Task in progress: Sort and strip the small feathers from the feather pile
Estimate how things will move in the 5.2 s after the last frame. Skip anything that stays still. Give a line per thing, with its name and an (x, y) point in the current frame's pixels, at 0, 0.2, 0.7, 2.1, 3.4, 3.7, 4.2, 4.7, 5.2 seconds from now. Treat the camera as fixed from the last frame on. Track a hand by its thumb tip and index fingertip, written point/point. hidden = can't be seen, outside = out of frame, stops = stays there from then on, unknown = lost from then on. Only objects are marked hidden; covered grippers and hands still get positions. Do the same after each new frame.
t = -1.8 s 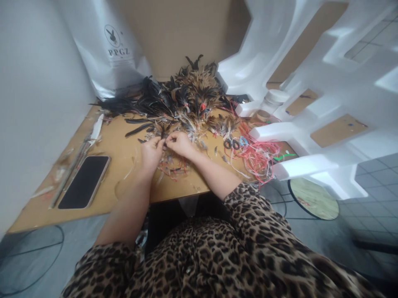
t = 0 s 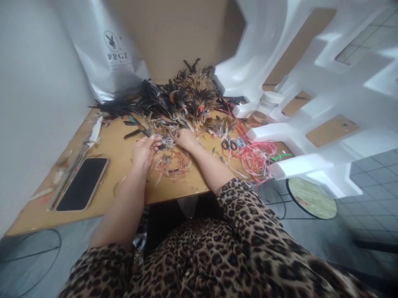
small bunch of brown and black feathers: (147, 130) (149, 130) (154, 132) (150, 132) (151, 132) (154, 133) (155, 134) (156, 134) (158, 134)
small brown feather: hidden hidden (170, 128) (163, 128) (158, 130) hidden hidden hidden hidden
left hand: (155, 136)/(156, 137) (157, 137)/(158, 138) (161, 139)/(162, 141) (160, 138)/(159, 140) (160, 138)/(159, 140) (163, 140)/(163, 141) (166, 143)/(166, 144) (167, 145)/(167, 145) (169, 147)/(169, 149)
right hand: (176, 137)/(177, 139) (177, 136)/(176, 137) (171, 131)/(173, 132) (167, 133)/(166, 134) (163, 137)/(163, 139) (163, 137)/(164, 137) (163, 139)/(165, 138) (164, 140)/(166, 140) (164, 142)/(170, 146)

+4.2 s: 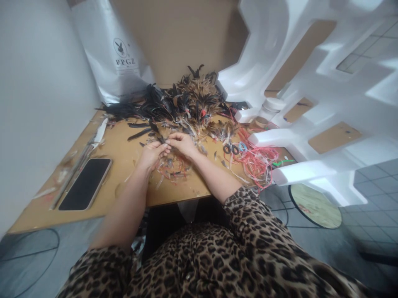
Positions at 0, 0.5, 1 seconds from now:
right hand: (166, 142)/(168, 141) (167, 143)/(169, 142) (167, 145)/(173, 149)

